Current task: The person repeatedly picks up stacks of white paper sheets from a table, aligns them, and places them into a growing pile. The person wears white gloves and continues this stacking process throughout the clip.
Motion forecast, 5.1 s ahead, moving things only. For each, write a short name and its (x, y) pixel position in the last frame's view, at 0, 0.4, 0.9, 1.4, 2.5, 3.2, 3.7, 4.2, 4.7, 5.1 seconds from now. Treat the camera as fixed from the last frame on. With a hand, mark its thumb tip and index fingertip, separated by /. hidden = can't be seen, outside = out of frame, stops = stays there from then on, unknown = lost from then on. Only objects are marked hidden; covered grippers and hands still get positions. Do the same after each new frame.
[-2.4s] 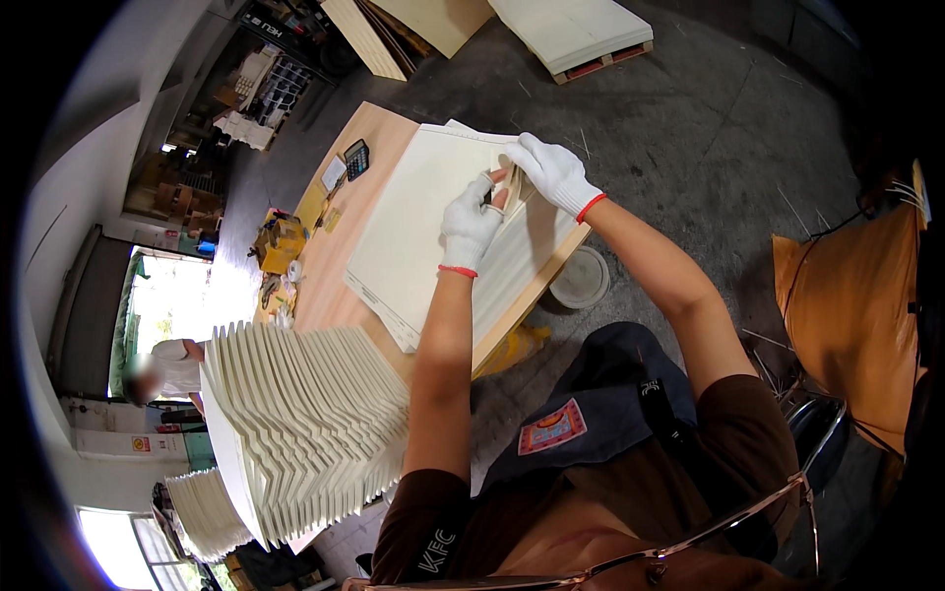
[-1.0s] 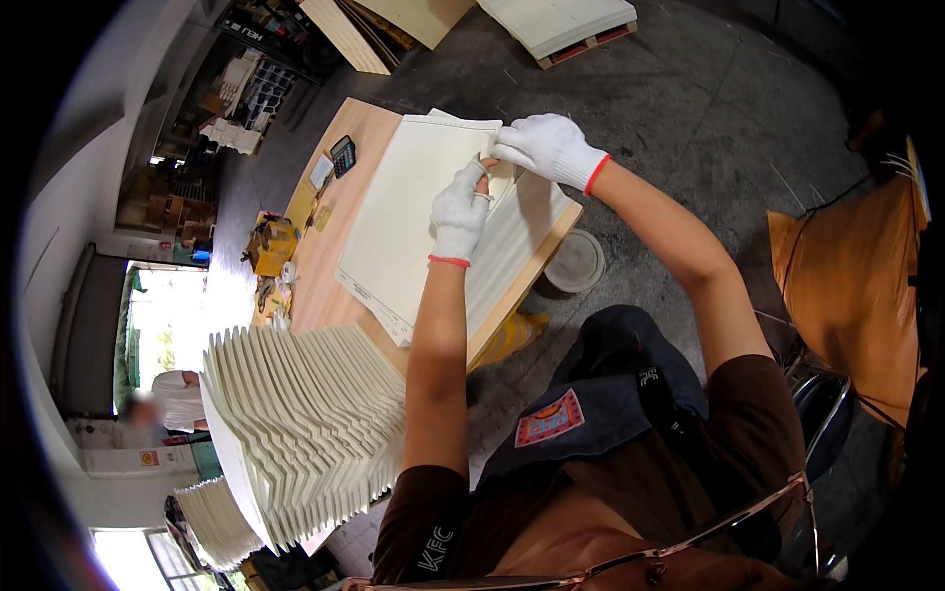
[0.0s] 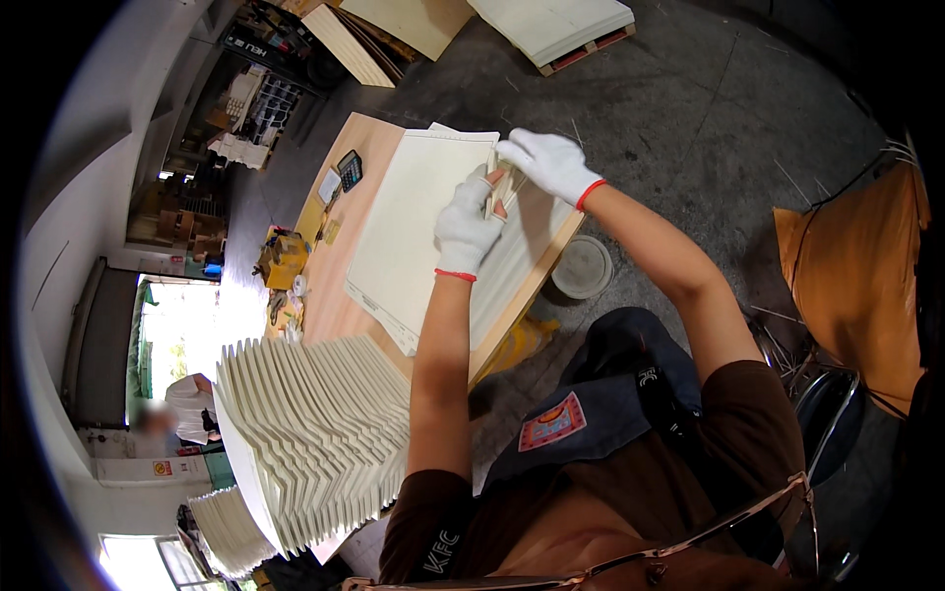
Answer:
first fanned batch of white sheets: (416, 229) (415, 223) (414, 224) (413, 223) (413, 223) (412, 223) (412, 220) (411, 230) (461, 236) (434, 293)
left hand: (498, 201)/(496, 168) (493, 193)/(485, 170) (498, 195)/(490, 175) (491, 189)/(487, 172) (502, 197)/(495, 174) (488, 195)/(497, 180) (508, 204)/(497, 178) (485, 214)/(480, 196) (444, 348)/(471, 315) (460, 399)/(451, 386)
right hand: (505, 149)/(518, 148) (515, 177)/(535, 163) (495, 148)/(500, 147) (497, 148)/(500, 146) (497, 150)/(505, 147) (506, 169)/(517, 159) (502, 152)/(516, 160) (480, 186)/(479, 212) (548, 185)/(547, 196) (540, 190)/(535, 192)

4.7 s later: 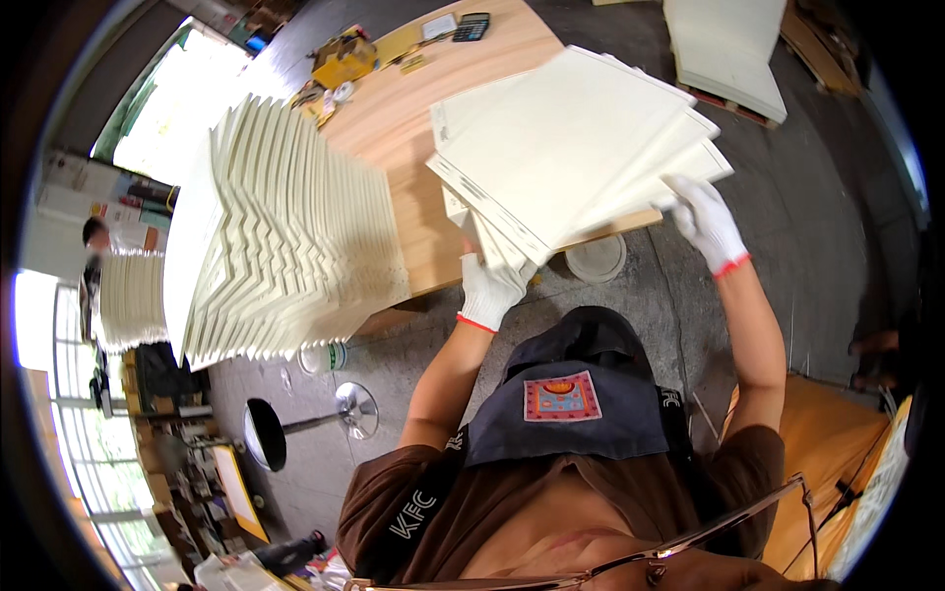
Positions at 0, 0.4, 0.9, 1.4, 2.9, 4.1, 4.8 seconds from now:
first fanned batch of white sheets: (569, 151) (525, 177) (99, 253) (163, 249) (208, 204) stops
second fanned batch of white sheets: hidden hidden (505, 141) (505, 141) (573, 131) stops
left hand: (470, 232)/(514, 221) (483, 290)/(475, 272) (164, 296)/(158, 281) (164, 320)/(188, 287) (618, 144)/(623, 125) (618, 137)/(625, 120) (615, 134)/(627, 127)
right hand: (675, 175)/(664, 182) (678, 175)/(665, 172) (182, 238)/(201, 246) (232, 209)/(233, 227) (660, 105)/(653, 119) stops

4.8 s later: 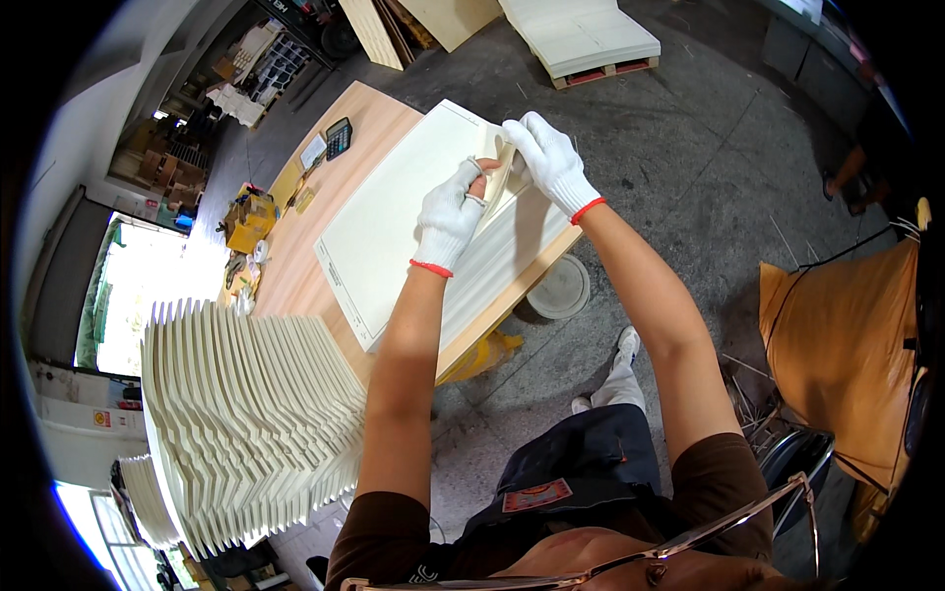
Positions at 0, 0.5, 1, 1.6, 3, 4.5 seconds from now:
left hand: (481, 179)/(492, 164) (502, 203)/(495, 164) (501, 196)/(494, 166) (489, 185)/(494, 161) (491, 175)/(482, 142) (494, 190)/(492, 166)
right hand: (509, 123)/(518, 143) (510, 125)/(516, 146) (514, 124)/(521, 141) (508, 123)/(518, 143) (519, 168)/(543, 159) (508, 134)/(518, 140)

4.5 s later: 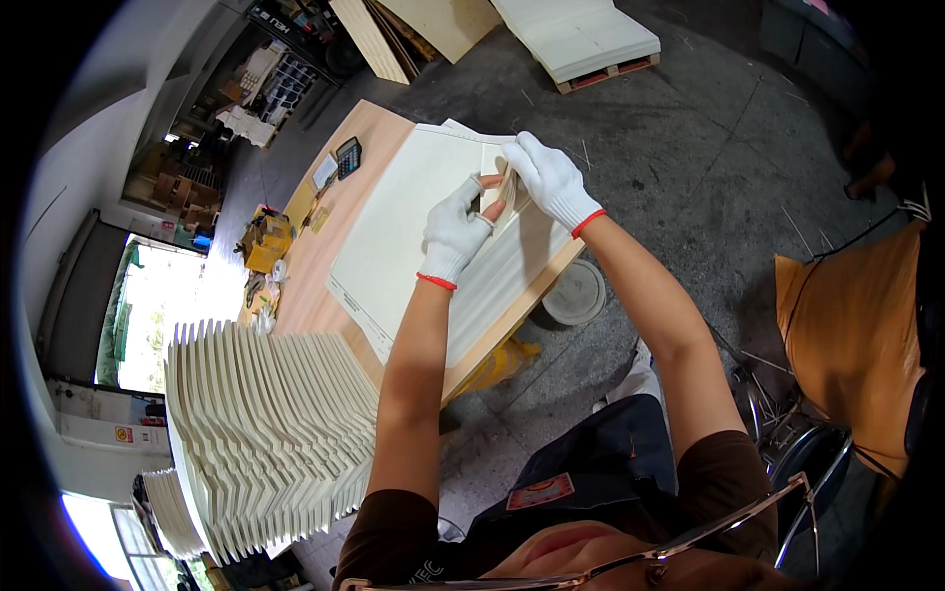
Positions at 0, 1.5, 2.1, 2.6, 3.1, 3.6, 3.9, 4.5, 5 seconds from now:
right hand: (506, 149)/(517, 154) (511, 151)/(522, 160) (525, 154)/(540, 157) (516, 187)/(535, 166) (512, 154)/(514, 153) (513, 159)/(517, 156) (514, 158)/(520, 155) (517, 157)/(523, 159) (524, 167)/(541, 164)

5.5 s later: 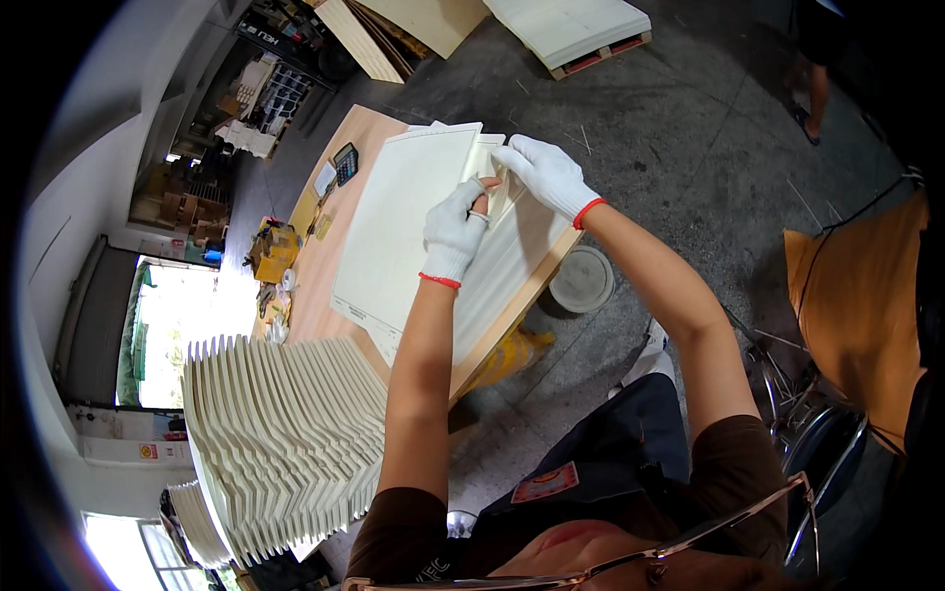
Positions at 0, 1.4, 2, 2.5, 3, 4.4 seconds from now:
second fanned batch of white sheets: (402, 232) (407, 232) (456, 296) (142, 473) (194, 476) (192, 461)
left hand: (485, 197)/(493, 180) (472, 309)/(472, 291) (466, 397)/(445, 374) (196, 519)/(188, 509) (209, 498)/(208, 494) (386, 341)/(363, 329)
right hand: (501, 151)/(509, 158) (478, 207)/(481, 217) (582, 194)/(576, 200) (179, 469)/(195, 464) (191, 450)/(210, 461) (610, 327)/(604, 330)

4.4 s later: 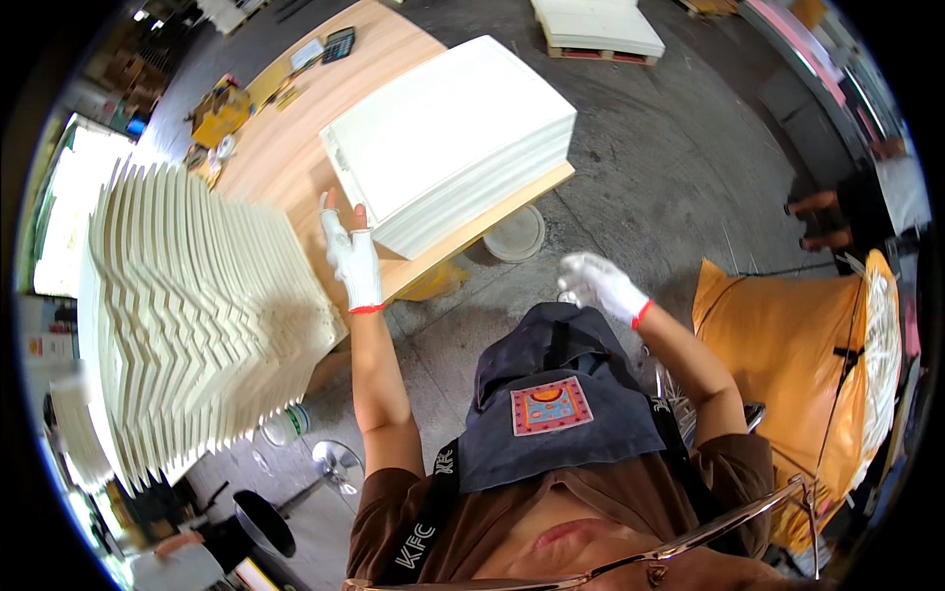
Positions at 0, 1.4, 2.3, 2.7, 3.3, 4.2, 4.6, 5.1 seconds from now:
thick squared stack of white sheets: (450, 143) (436, 139) (435, 144) (425, 148) (428, 147) (438, 143) (429, 184) (429, 184)
left hand: (361, 207)/(334, 192) (436, 230)/(434, 225) (339, 227)/(355, 221) (382, 305)/(392, 289) (429, 262)/(431, 252) (363, 265)/(376, 247) (433, 390)/(437, 375) (424, 452)/(421, 435)
right hand: (577, 260)/(567, 263) (487, 49)/(472, 59) (553, 166)/(539, 161) (516, 133)/(504, 129) (459, 63)/(456, 85) (583, 158)/(572, 156) (485, 307)/(482, 313) (357, 264)/(353, 258)

